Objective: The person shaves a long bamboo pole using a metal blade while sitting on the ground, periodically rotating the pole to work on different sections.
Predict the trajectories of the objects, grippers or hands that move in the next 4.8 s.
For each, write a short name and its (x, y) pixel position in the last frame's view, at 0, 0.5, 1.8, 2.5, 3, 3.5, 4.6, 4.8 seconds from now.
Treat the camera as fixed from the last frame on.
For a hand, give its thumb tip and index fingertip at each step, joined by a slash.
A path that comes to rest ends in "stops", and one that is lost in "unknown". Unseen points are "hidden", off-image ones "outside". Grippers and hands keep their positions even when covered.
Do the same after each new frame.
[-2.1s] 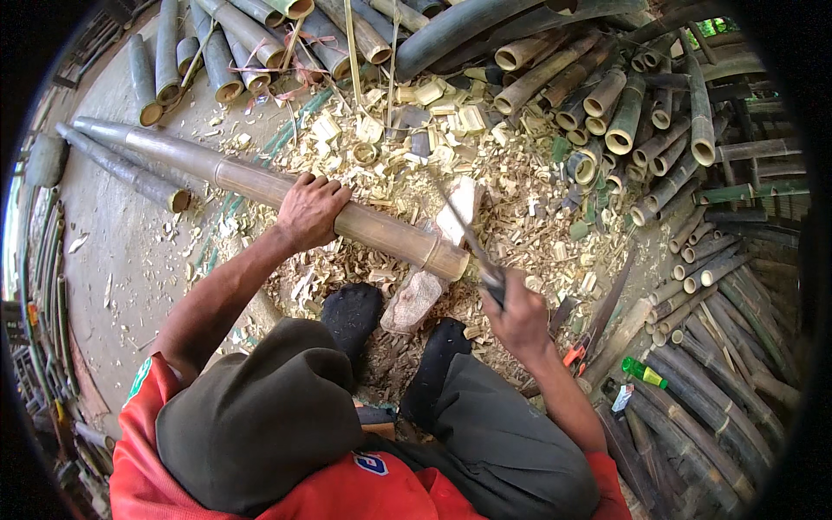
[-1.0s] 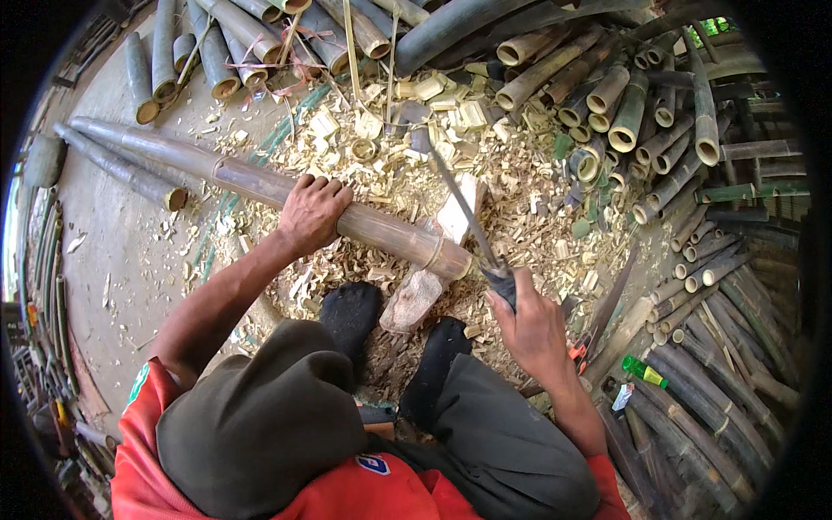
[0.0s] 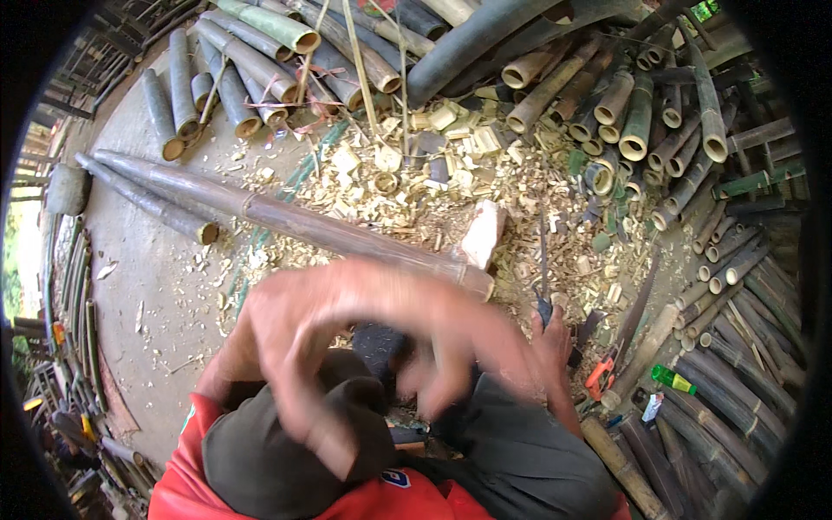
thick brown bamboo pole: (279, 217) (265, 218) (233, 346) hidden hidden (233, 271) (289, 212) (287, 214)
machete with dark handle: (543, 266) (532, 249) (532, 249) (532, 249) (532, 249) (532, 249) (532, 272) (531, 272)
left hand: (369, 463)/(512, 379) outside (236, 182)/(262, 180) unknown
right hand: (535, 313)/(552, 307) (491, 291)/(510, 260) (631, 404)/(657, 385) (563, 344)/(586, 305) (707, 367)/(738, 332) (725, 432)/(766, 400) (529, 322)/(551, 306) (534, 322)/(550, 310)

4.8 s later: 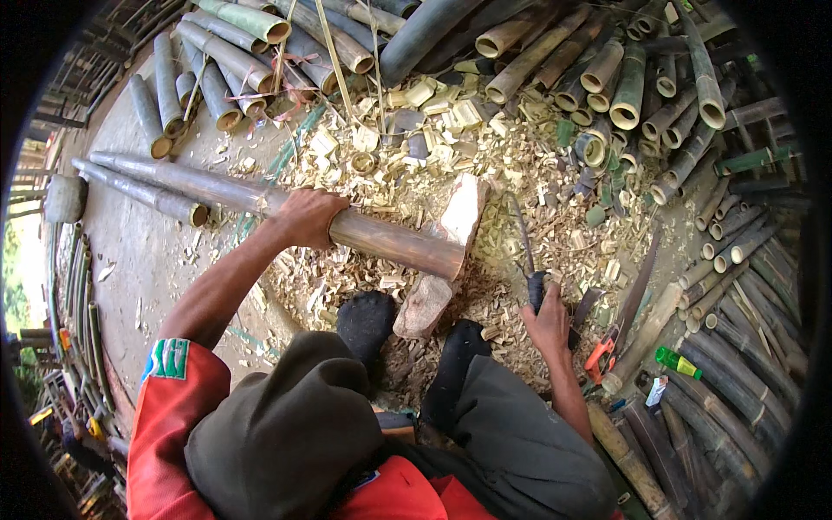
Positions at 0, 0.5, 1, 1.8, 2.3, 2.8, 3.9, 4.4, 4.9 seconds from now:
thick brown bamboo pole: (265, 199) (275, 199) (273, 199) (250, 187) (240, 189) stops
machete with dark handle: (528, 250) (476, 253) (469, 230) (549, 364) stops
left hand: (325, 240)/(343, 212) (334, 245)/(347, 221) (334, 243)/(350, 222) (281, 244)/(268, 214) (255, 479)/(253, 472) (282, 493)/(287, 479) (283, 493)/(294, 478) outside (281, 512)/(286, 502)
right hand: (530, 302)/(548, 289) (497, 312)/(512, 289) (496, 300)/(515, 280) (547, 343)/(566, 339) (559, 480)/(562, 476) outside outside outside/(422, 515) outside

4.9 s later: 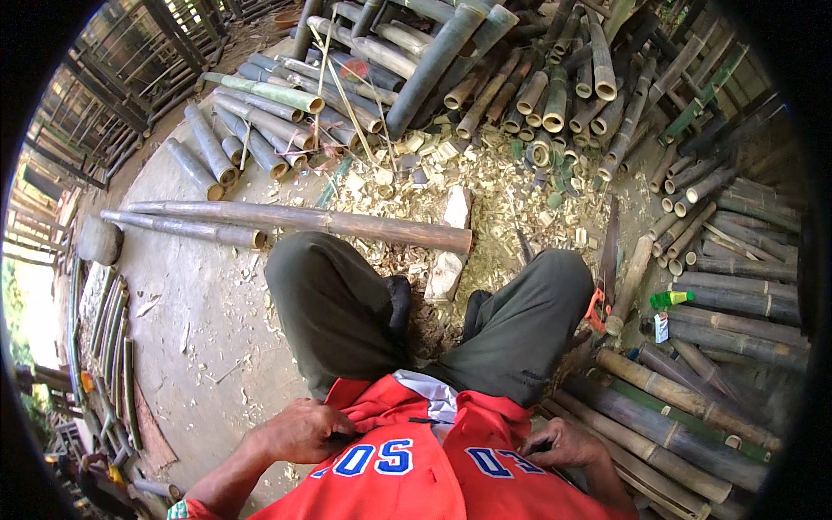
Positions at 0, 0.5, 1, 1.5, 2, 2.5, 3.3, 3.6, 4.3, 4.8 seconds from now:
thick brown bamboo pole: (289, 217) (289, 217) (313, 225) (318, 228) (317, 229) (314, 229) (315, 230) (316, 228) (319, 225) (313, 229)
machete with dark handle: (525, 247) (525, 247) (520, 240) (460, 201) (445, 201) (437, 184) (439, 187) (443, 204) (449, 206) (445, 198)
left hand: (345, 449)/(350, 440) (274, 390)/(283, 388) (378, 245)/(390, 218) (375, 251)/(381, 234) (375, 246)/(379, 236) (367, 250)/(376, 235) (370, 249)/(374, 230) (370, 244)/(373, 223) (373, 236)/(376, 218) (367, 249)/(372, 231)
right hand: (525, 464)/(519, 459) (584, 384)/(580, 385) (534, 308)/(550, 294) (502, 272)/(509, 255) (490, 254)/(500, 244) (485, 243)/(495, 230) (484, 245)/(493, 231) (487, 251)/(499, 241) (493, 254)/(503, 245) (491, 246)/(501, 236)

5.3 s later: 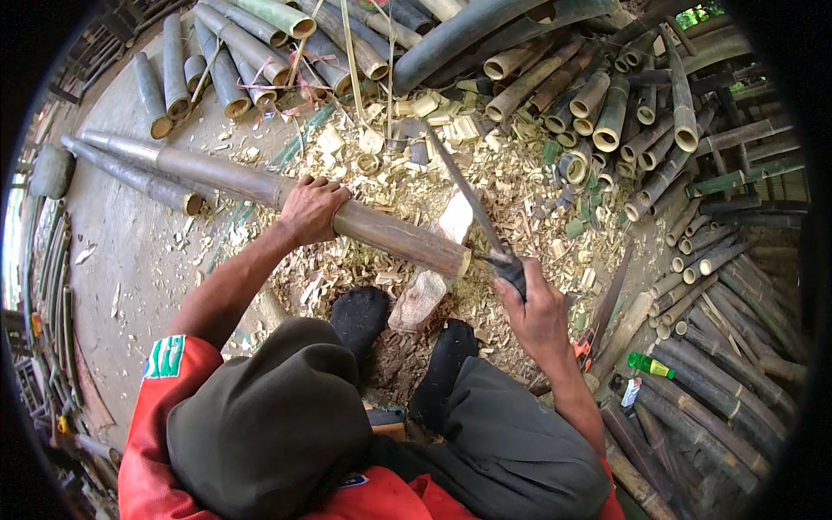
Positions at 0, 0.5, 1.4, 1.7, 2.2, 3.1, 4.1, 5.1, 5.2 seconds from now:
machete with dark handle: (480, 214) (498, 232) (485, 246) (467, 228) (480, 256) (480, 252) (470, 223) (479, 258) (469, 242)
right hand: (497, 283)/(516, 266) (494, 288)/(512, 275) (491, 291)/(510, 271) (489, 295)/(512, 274) (494, 293)/(511, 284) (500, 292)/(515, 280) (494, 287)/(513, 279) (496, 293)/(511, 286) (499, 286)/(516, 277)

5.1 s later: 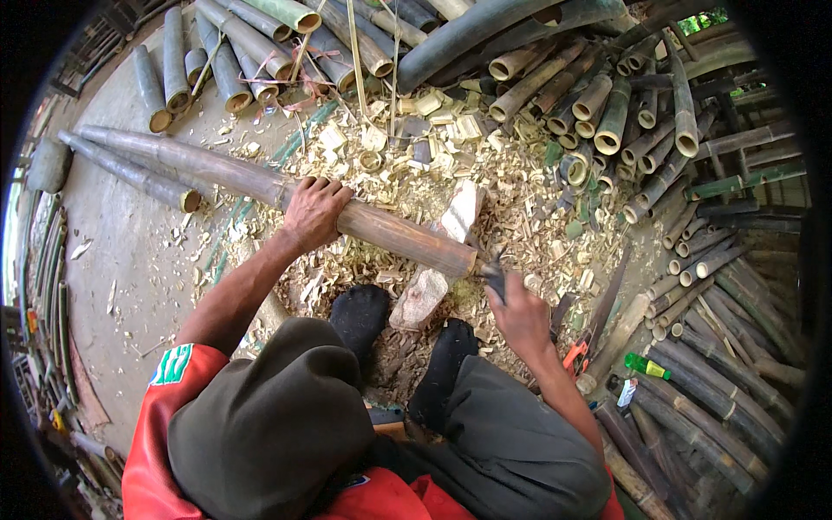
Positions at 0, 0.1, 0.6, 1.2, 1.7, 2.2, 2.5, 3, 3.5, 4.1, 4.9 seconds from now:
thick brown bamboo pole: (269, 186) (266, 185) (261, 189) (270, 187) (213, 175) (184, 179) (140, 160) (123, 166) (135, 152) stops
machete with dark handle: (478, 253) (467, 239) (465, 229) (486, 232) (532, 231) (528, 303) (517, 322) stops
left hand: (336, 225)/(342, 201) (335, 224)/(341, 201) (332, 224)/(337, 200) (338, 224)/(343, 197) (399, 251)/(444, 228) (421, 273)/(428, 258) (287, 232)/(294, 217) (213, 216)/(222, 194) (374, 310)/(372, 316) (366, 302)/(364, 304) (587, 226)/(593, 210)
right hand: (492, 289)/(507, 282) (495, 282)/(511, 272) (496, 278)/(511, 270) (496, 292)/(516, 284) (521, 286)/(541, 277) (513, 333)/(524, 331) (513, 342)/(520, 342) (490, 336)/(495, 336) (430, 331)/(435, 330) (421, 334)/(420, 334) (607, 305)/(602, 308)

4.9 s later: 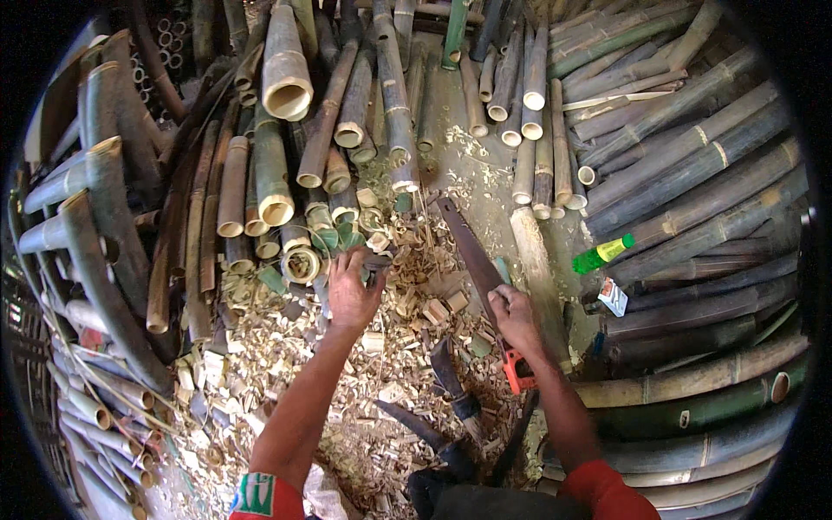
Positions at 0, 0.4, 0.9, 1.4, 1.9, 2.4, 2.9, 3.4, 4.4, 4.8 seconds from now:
slender dark bamboo pole: (507, 71) (507, 71) (507, 71) (496, 78) (487, 116) (492, 205) (480, 260) (391, 350) (279, 460) (205, 514)
left hand: (381, 273)/(367, 252) (391, 262)/(372, 236) (393, 274)/(374, 247) (394, 272)/(377, 248) (394, 262)/(374, 239) (432, 298)/(424, 290) (399, 441)/(379, 404) outside (285, 490)/(265, 452) (221, 504)/(207, 480)
right hand: (491, 294)/(493, 297) (495, 192)/(503, 196) (509, 123)/(513, 119) (505, 125)/(508, 130) (486, 201)/(496, 206) (463, 333)/(478, 326) (441, 413)/(448, 410) (428, 243)/(438, 246) outside/(291, 499) (559, 209)/(559, 200)

